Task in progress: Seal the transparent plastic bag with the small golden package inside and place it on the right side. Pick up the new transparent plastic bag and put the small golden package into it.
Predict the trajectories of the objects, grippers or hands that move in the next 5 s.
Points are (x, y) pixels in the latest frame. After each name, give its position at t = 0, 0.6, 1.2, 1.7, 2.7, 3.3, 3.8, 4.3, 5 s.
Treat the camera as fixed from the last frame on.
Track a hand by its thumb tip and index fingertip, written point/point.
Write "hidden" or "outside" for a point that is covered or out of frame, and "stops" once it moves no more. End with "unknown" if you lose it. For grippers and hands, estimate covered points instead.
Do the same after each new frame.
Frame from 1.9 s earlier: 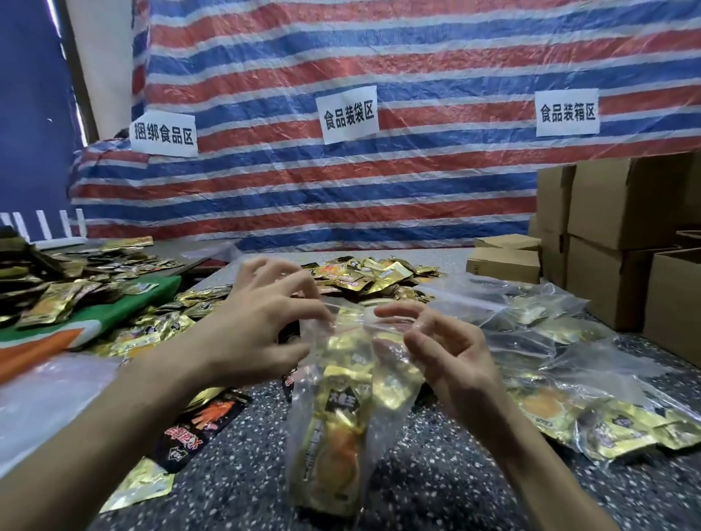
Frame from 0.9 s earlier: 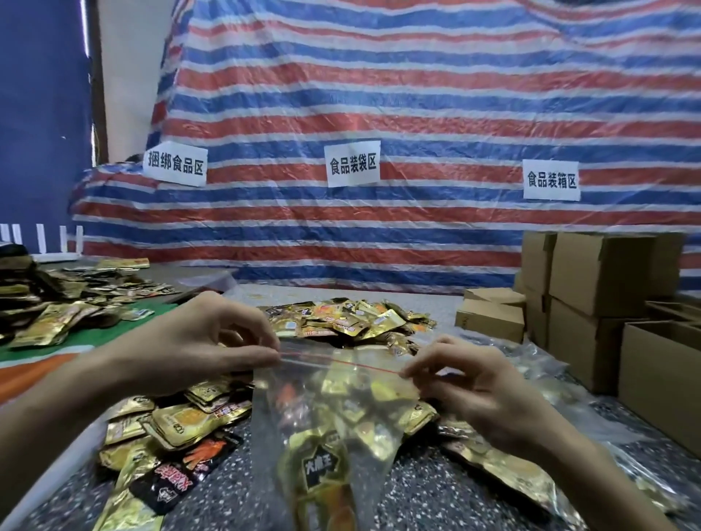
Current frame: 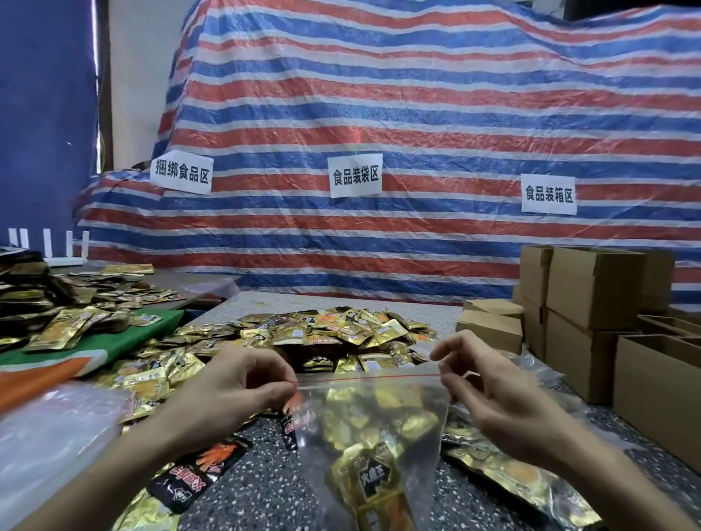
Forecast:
clear zip bag filled with golden packets: (370, 458) (362, 464) (364, 474) (367, 481) (377, 479) (371, 473) (400, 432) (485, 280) (456, 352)
left hand: (295, 389)/(295, 397) (325, 386)/(329, 393) (328, 399)/(324, 413) (324, 402)/(319, 424) (310, 394)/(306, 414) (337, 378)/(347, 385) (319, 411)/(326, 396) (351, 444)/(356, 444) (360, 448)/(363, 453)
right hand: (439, 379)/(426, 367) (328, 396)/(325, 394) (325, 395)/(325, 395) (367, 408)/(366, 410) (464, 414)/(459, 416) (411, 480)/(415, 412) (405, 445)/(397, 419) (502, 299)/(487, 299) (476, 360)/(472, 323)

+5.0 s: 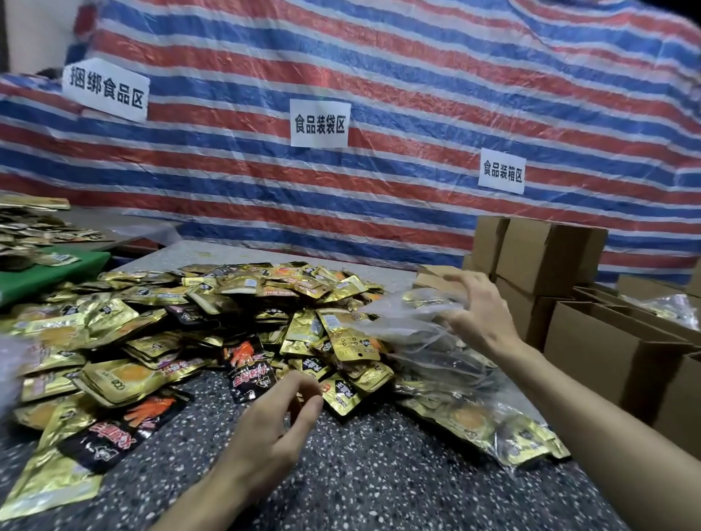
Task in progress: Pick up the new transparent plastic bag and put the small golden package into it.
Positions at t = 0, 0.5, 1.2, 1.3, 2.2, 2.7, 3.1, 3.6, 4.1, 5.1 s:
clear zip bag: hidden hidden hidden hidden outside (266, 417) (267, 427) (272, 440) (278, 424) (263, 427)
left hand: (321, 399)/(325, 404) (299, 383)/(303, 383) (225, 365)/(223, 358) (139, 364)/(136, 346) outside (329, 415)/(312, 423) (345, 457)/(328, 460) (295, 392)/(296, 416) (266, 376)/(269, 408) (182, 371)/(173, 357)
right hand: (444, 314)/(440, 279) (313, 385)/(308, 372) (323, 394)/(319, 387) (321, 395)/(318, 388) (319, 396)/(317, 390) (354, 354)/(326, 388) (324, 395)/(320, 407) (303, 413)/(305, 426) (344, 381)/(334, 368) (352, 398)/(350, 403)

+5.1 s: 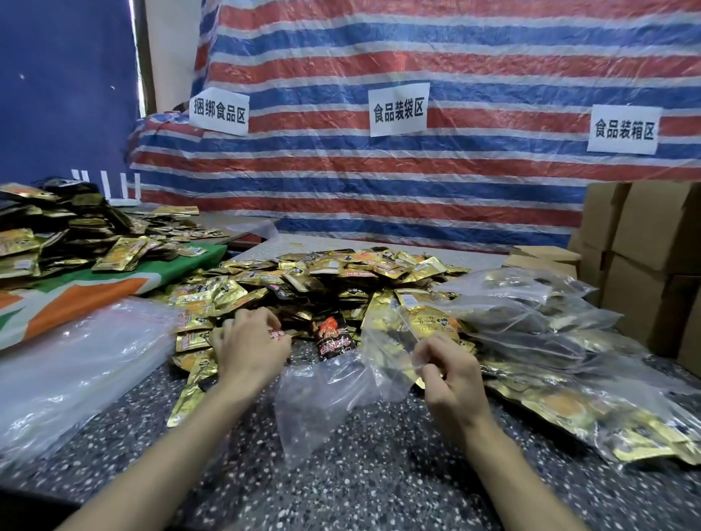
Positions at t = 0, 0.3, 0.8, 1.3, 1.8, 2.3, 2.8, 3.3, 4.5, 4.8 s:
clear zip bag: (342, 385) (342, 385) (344, 381) (334, 386) (351, 383) (376, 366) (389, 349) (394, 346) (384, 367) (376, 363)
golden snack packet bundle: (239, 339) (241, 338) (273, 299) (359, 307) (371, 327) (381, 354) (389, 369) (391, 371) (386, 377) (377, 381)
black and orange snack packet bundle: (333, 336) (333, 336) (333, 336) (333, 336) (333, 336) (333, 336) (333, 336) (332, 337) (402, 243) (385, 276)
left hand: (279, 337)/(272, 325) (229, 357)/(235, 339) (240, 265)/(247, 261) (351, 258)/(348, 269) (392, 293)/(387, 296) (386, 309)/(378, 283) (406, 257)/(401, 255) (346, 339)/(313, 343) (394, 208)/(373, 206) (401, 254)/(374, 237)
right hand: (423, 368)/(421, 373) (420, 368)/(416, 371) (416, 368)/(413, 372) (404, 370)/(399, 367) (399, 350)/(399, 341) (421, 337)/(422, 332) (439, 330)/(440, 325) (438, 336)/(440, 325) (435, 338)/(430, 332) (419, 342)/(417, 336)

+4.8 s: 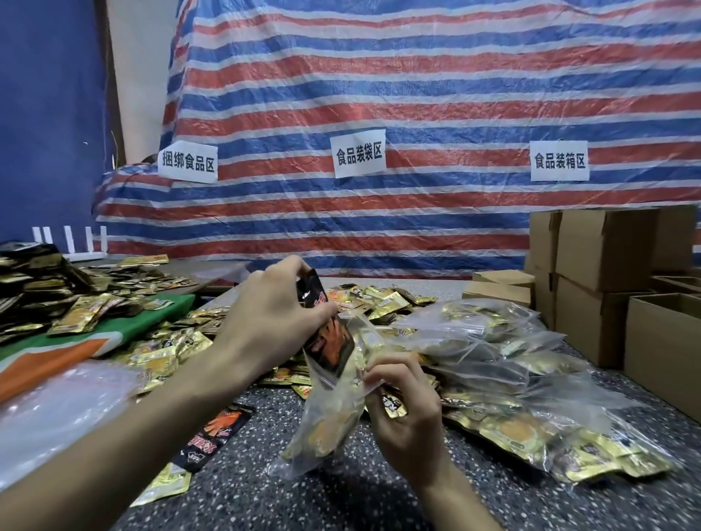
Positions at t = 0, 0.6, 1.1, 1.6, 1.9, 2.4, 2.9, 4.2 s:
clear zip bag: (331, 407) (331, 404) (323, 396) (303, 390) (293, 383) (323, 413) (331, 415) (328, 421)
golden snack packet bundle: (325, 427) (320, 426) (323, 416) (294, 421) (278, 406) (302, 444) (315, 446) (315, 442)
black and orange snack packet bundle: (325, 326) (335, 376) hidden hidden hidden hidden hidden hidden
left hand: (343, 303)/(318, 289) (356, 365)/(352, 319) (330, 310)/(335, 306) (295, 374)/(286, 375) (257, 332)/(256, 334) (257, 326)/(261, 305) (262, 320)/(258, 330) (275, 331)/(278, 342)
right hand: (370, 382)/(368, 376) (369, 381)/(367, 375) (365, 376)/(369, 370) (337, 389)/(349, 375) (354, 340)/(356, 334) (395, 320)/(372, 313) (406, 325)/(396, 309) (281, 325)/(288, 327)

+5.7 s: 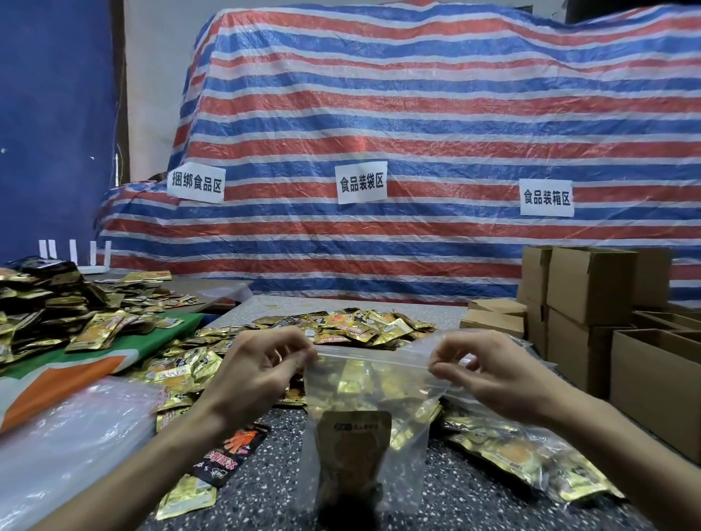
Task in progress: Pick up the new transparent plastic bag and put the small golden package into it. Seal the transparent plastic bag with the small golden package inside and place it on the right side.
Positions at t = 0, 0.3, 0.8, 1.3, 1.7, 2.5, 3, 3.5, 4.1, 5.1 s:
clear zip bag: (367, 432) (363, 433) (370, 436) (459, 461) (514, 471) (524, 438) (519, 463) stops
golden snack packet bundle: (352, 460) (349, 459) (373, 457) (446, 473) (497, 472) (503, 436) (501, 464) stops
clear zip bag: hidden hidden hidden hidden hidden hidden hidden hidden (29, 468) (299, 411)
left hand: (307, 354)/(314, 363) (301, 355)/(309, 366) (368, 354)/(375, 363) (394, 391)/(393, 386) (399, 415)/(401, 411) (366, 428)/(368, 422) (374, 431)/(372, 426) (247, 429)/(244, 416) (106, 446)/(100, 454) (318, 389)/(312, 397)
right hand: (431, 370)/(430, 375) (438, 375)/(443, 382) (391, 476)/(378, 416) (466, 450)/(478, 454) (505, 445)/(525, 425) (507, 415)/(527, 404) (454, 381)/(456, 375) (346, 447)/(352, 449) (342, 461)/(346, 460) (358, 414)/(357, 430)

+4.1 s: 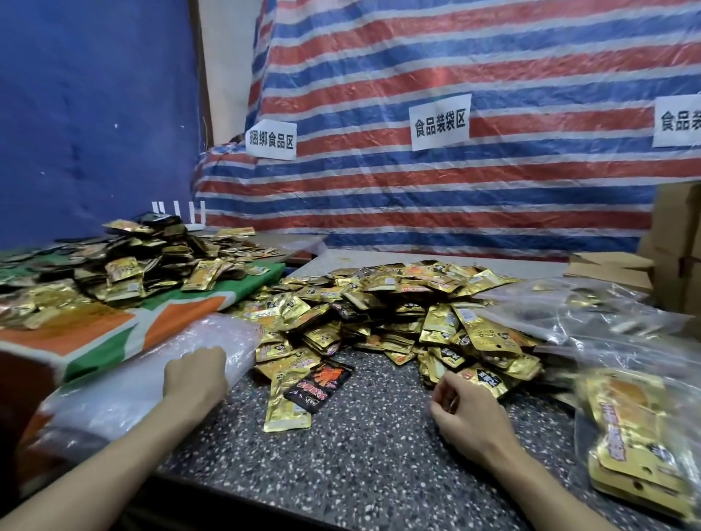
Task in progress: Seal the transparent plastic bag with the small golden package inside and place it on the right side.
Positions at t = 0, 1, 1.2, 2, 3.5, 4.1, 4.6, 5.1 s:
clear zip bag: (164, 378) (387, 352) (452, 378) (431, 406) (419, 398) (416, 400) (422, 410) (412, 403)
golden snack packet bundle: (486, 330) (486, 330) (486, 330) (486, 330) (470, 320) (474, 293) (471, 349) (426, 380)
left hand: (218, 368)/(214, 374) (405, 333)/(400, 340) (450, 390)/(444, 384) (438, 382)/(431, 398) (414, 358)/(401, 374) (411, 352)/(402, 376) (411, 351)/(411, 376) (398, 335)/(415, 345)
right hand: (428, 406)/(433, 405) (448, 362)/(445, 378) (478, 343)/(453, 376) (437, 379)/(453, 392) (465, 342)/(476, 319) (496, 260)/(494, 258) (470, 308)/(472, 293) (428, 346)/(432, 355)

